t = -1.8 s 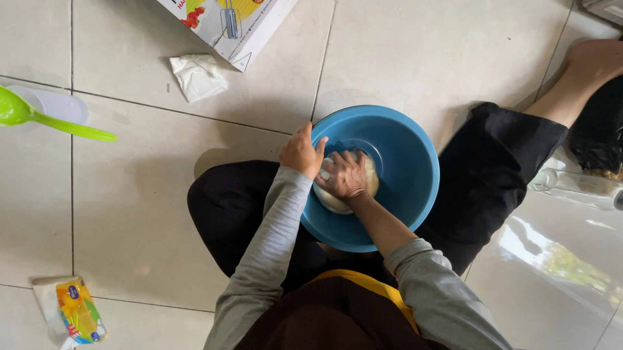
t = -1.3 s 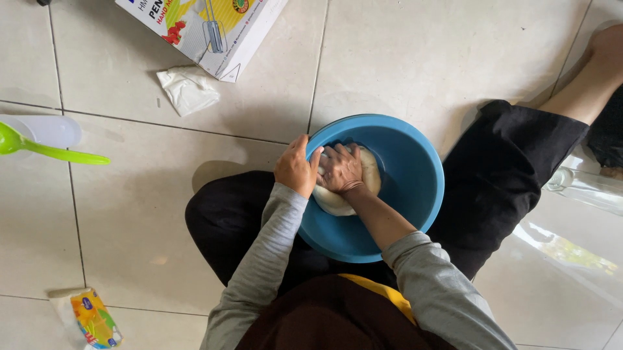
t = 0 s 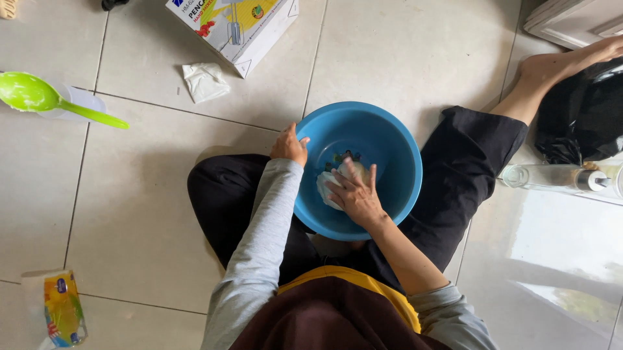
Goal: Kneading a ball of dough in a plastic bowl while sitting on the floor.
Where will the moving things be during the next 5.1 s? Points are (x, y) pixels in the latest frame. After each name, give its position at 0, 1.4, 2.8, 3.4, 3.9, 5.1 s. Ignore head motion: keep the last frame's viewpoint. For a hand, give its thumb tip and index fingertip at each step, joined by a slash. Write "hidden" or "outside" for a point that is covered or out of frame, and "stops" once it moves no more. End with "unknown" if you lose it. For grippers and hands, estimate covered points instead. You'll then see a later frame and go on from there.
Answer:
white dough ball: (342, 184) (346, 183) (331, 154) (332, 146) (328, 154) (337, 179)
blue plastic bowl: (353, 170) (354, 162) (350, 158) (351, 150) (347, 151) (352, 152)
left hand: (307, 138)/(292, 127) (300, 142)/(287, 129) (304, 129)/(291, 119) stops
right hand: (327, 195)/(328, 183) (355, 186)/(362, 169) (325, 166)/(323, 169) (321, 157)/(319, 156) (348, 185)/(338, 181) (329, 194)/(342, 190)

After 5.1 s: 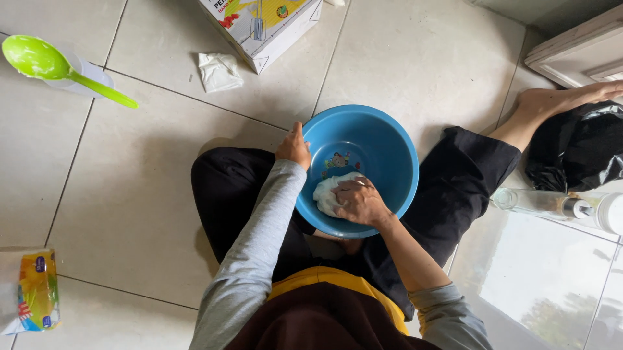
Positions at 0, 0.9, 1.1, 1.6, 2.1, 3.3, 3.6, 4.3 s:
white dough ball: (339, 194) (339, 203) (341, 202) (352, 190) (343, 158) (351, 180) (349, 161) (346, 200)
left hand: (305, 142)/(300, 131) (307, 145)/(302, 133) (309, 143)/(302, 129) (307, 140)/(302, 122) (303, 141)/(296, 126) (307, 147)/(300, 131) (311, 144)/(307, 133) (339, 116)/(319, 114)
right hand: (330, 209)/(342, 206) (323, 205)/(334, 184) (331, 201)/(339, 186) (361, 184)/(369, 174) (328, 188)/(324, 169) (373, 154)/(381, 139) (344, 125)/(358, 132) (315, 212)/(317, 190)

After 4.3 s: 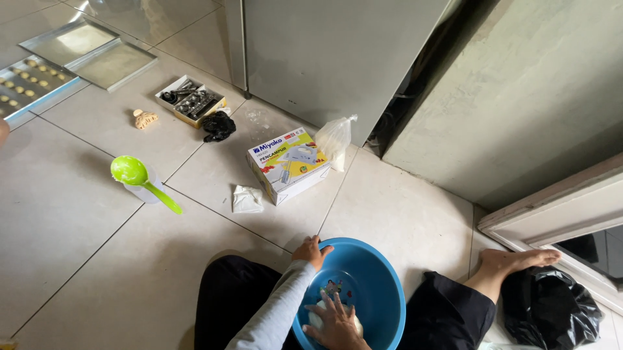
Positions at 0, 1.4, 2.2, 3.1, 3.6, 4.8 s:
white dough ball: (334, 320) (337, 291) (340, 313) (358, 290) (340, 286) (331, 294)
left hand: (332, 245)/(316, 242) (317, 248)/(315, 241) (308, 249)/(311, 243) (304, 243)/(309, 236) (307, 242)/(309, 239) (306, 255)/(303, 240)
right hand: (303, 327)/(307, 308) (319, 261)/(328, 257) (340, 287)/(338, 289) (406, 276)/(396, 279) (364, 274)/(354, 272) (346, 309)/(339, 299)

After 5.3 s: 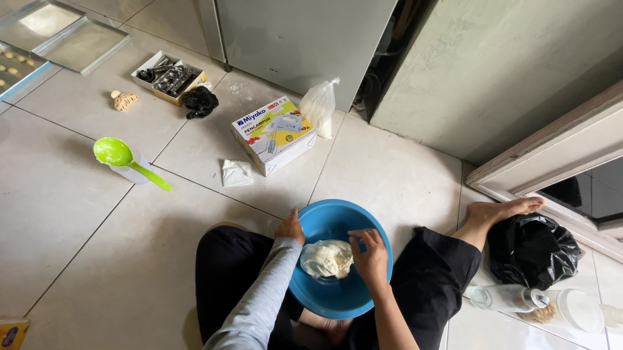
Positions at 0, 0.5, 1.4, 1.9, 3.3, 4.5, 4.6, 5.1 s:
white dough ball: (326, 260) (325, 263) (341, 261) (339, 268) (330, 274) (335, 250) (335, 255) (336, 270)
left hand: (299, 226)/(294, 212) (296, 224)/(293, 215) (302, 230)/(291, 225) (304, 231)/(295, 220) (314, 218)/(311, 207) (307, 222)/(301, 214) (305, 227)/(298, 219) (300, 229)/(290, 219)
right hand: (352, 239)/(348, 233) (326, 286)/(323, 271) (347, 278)/(343, 266) (366, 238)/(362, 251) (322, 289)/(325, 274) (316, 220)/(330, 231) (316, 223)/(331, 236) (337, 277)/(324, 258)

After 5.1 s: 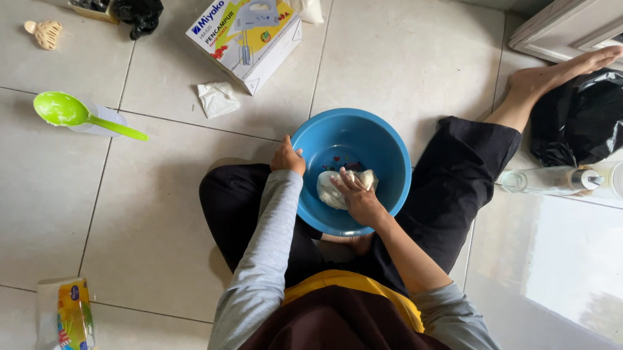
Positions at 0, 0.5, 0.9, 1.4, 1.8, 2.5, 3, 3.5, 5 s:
white dough ball: (346, 188) (345, 194) (342, 175) (347, 190) (344, 185) (348, 179) (343, 192) (338, 178) (332, 178)
left hand: (299, 150)/(286, 139) (298, 148)/(286, 139) (299, 150)/(286, 142) (300, 151)/(287, 142) (299, 150)/(287, 142) (301, 154)/(292, 149) (297, 159)/(292, 153) (295, 159)/(282, 152) (296, 164)/(288, 152)
right hand: (347, 194)/(331, 177) (346, 208)/(340, 196) (329, 164)/(330, 153) (348, 212)/(333, 198) (327, 181)/(330, 181) (376, 153)/(374, 149) (337, 208)/(336, 207) (307, 180)/(315, 178) (311, 173)/(309, 174)

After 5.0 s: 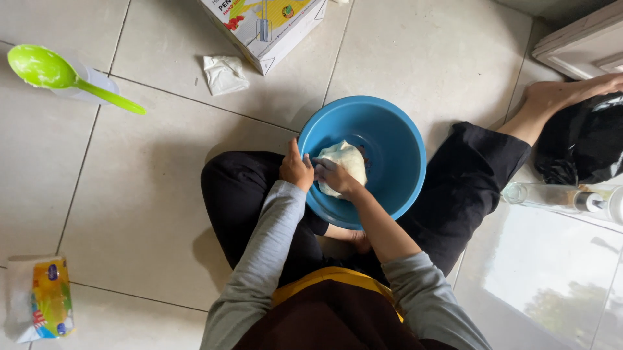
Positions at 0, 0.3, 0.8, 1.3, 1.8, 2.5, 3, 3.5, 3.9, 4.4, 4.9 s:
white dough ball: (341, 170) (343, 171) (342, 181) (348, 197) (386, 173) (353, 171) (350, 164) (345, 185) (337, 185) (337, 177) (339, 176)
right hand: (319, 165)/(316, 164) (374, 147)/(369, 152) (317, 166)/(334, 163) (341, 210)/(349, 187) (403, 182)/(423, 176) (362, 172)/(360, 169) (360, 139)/(363, 140) (344, 160)/(347, 177) (309, 195)/(316, 172) (315, 182)/(317, 166) (314, 156)/(322, 150)

